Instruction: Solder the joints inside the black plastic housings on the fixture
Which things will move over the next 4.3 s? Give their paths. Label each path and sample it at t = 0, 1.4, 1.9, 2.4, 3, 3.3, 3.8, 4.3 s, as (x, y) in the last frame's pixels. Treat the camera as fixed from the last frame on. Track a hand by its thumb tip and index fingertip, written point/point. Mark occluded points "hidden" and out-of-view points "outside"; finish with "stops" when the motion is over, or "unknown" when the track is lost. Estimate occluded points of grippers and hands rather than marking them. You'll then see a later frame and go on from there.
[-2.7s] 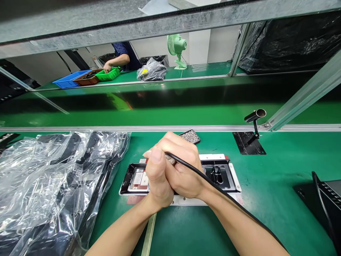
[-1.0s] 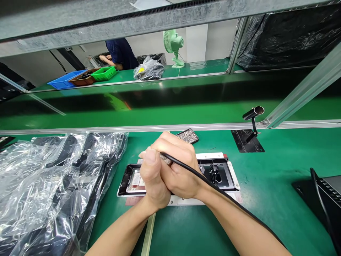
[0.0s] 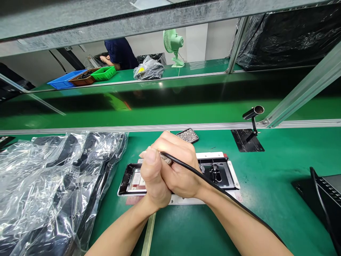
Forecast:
soldering iron with yellow handle and black cord: (166, 160) (166, 161) (167, 160) (169, 161) (155, 176) (153, 181) (161, 179) (159, 179)
left hand: (154, 149)/(167, 166) (153, 150)/(165, 169) (147, 149)/(168, 166) (156, 149)/(178, 161) (138, 148)/(160, 156) (161, 162)/(163, 156) (169, 167)/(163, 153) (171, 167)/(163, 152)
right hand: (147, 155)/(147, 162) (149, 154)/(148, 164) (150, 154)/(148, 165) (150, 156)/(141, 164) (156, 153)/(150, 170) (160, 148)/(163, 172) (172, 150)/(165, 168) (174, 152)/(163, 172)

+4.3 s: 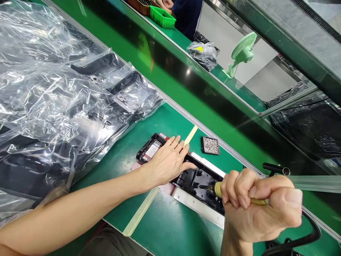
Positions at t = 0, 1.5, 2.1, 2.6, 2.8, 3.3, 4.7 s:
right hand: (273, 184)/(261, 200) (274, 187)/(258, 203) (278, 189)/(259, 205) (275, 186)/(257, 204) (276, 187)/(257, 203) (275, 187)/(256, 204) (274, 188)/(255, 203)

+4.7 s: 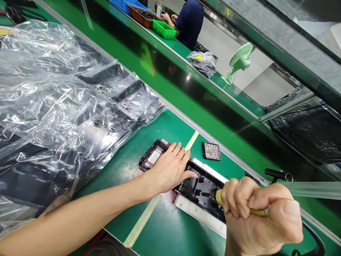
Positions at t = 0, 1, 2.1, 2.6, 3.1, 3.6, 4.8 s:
left hand: (198, 176)/(191, 152) (200, 183)/(189, 150) stops
right hand: (276, 196)/(259, 212) (275, 194)/(259, 211) (276, 187)/(256, 208) (274, 185)/(255, 205) (269, 185)/(255, 205) (270, 186)/(257, 206) (275, 188)/(258, 209)

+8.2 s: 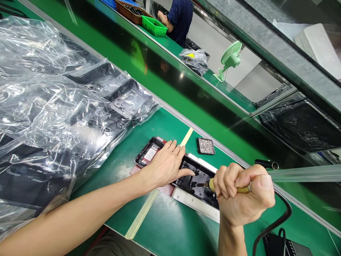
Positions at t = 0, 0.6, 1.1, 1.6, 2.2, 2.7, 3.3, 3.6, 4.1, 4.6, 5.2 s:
soldering iron with yellow handle and black cord: (218, 185) (219, 186) (218, 186) (218, 187) (236, 186) (230, 175) (223, 171) (219, 169) (224, 168) (241, 174) (247, 164)
left hand: (194, 175)/(186, 147) (194, 174)/(186, 147) (195, 174)/(186, 147) (194, 174)/(186, 147) (194, 173)/(186, 148) (194, 173)/(186, 148) (195, 173)/(186, 147) (195, 173)/(185, 148) (193, 172)/(187, 145) (198, 154)/(197, 145) (258, 146)/(255, 157)
right hand: (254, 171)/(243, 189) (257, 169)/(243, 187) (252, 171)/(242, 189) (255, 183)/(246, 202) (293, 181)/(279, 196) (282, 165)/(270, 177) (271, 159)/(257, 173) (258, 153)/(249, 170) (258, 149)/(242, 165) (255, 149)/(239, 166) (251, 146)/(231, 133)

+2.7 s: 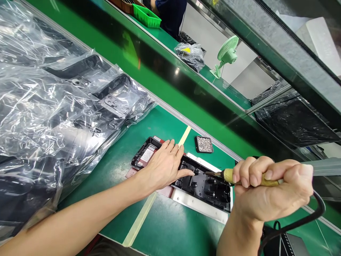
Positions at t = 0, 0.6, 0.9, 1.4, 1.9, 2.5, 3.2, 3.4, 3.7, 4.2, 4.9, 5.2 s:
soldering iron with yellow handle and black cord: (233, 176) (226, 172) (221, 171) (227, 169) (245, 176) (250, 165) (258, 166) (261, 166) (255, 165) (256, 163) (253, 160) (252, 160)
left hand: (194, 173)/(184, 147) (194, 173)/(184, 146) (195, 174)/(184, 147) (192, 173)/(186, 144) (198, 154)/(196, 145) (265, 147)/(257, 156) (276, 144)/(265, 158) (271, 143)/(260, 158) (268, 143)/(246, 162) (276, 141)/(245, 160) (257, 138)/(247, 159) (260, 140)/(249, 161)
right hand: (288, 165)/(276, 179) (277, 159)/(262, 175) (262, 154)/(253, 171) (262, 149)/(245, 166) (259, 150)/(242, 167) (255, 146)/(234, 132) (252, 147)/(242, 132) (255, 147)/(256, 130) (246, 148)/(234, 152) (245, 144)/(234, 150) (248, 143)/(233, 150) (244, 144)/(234, 150)

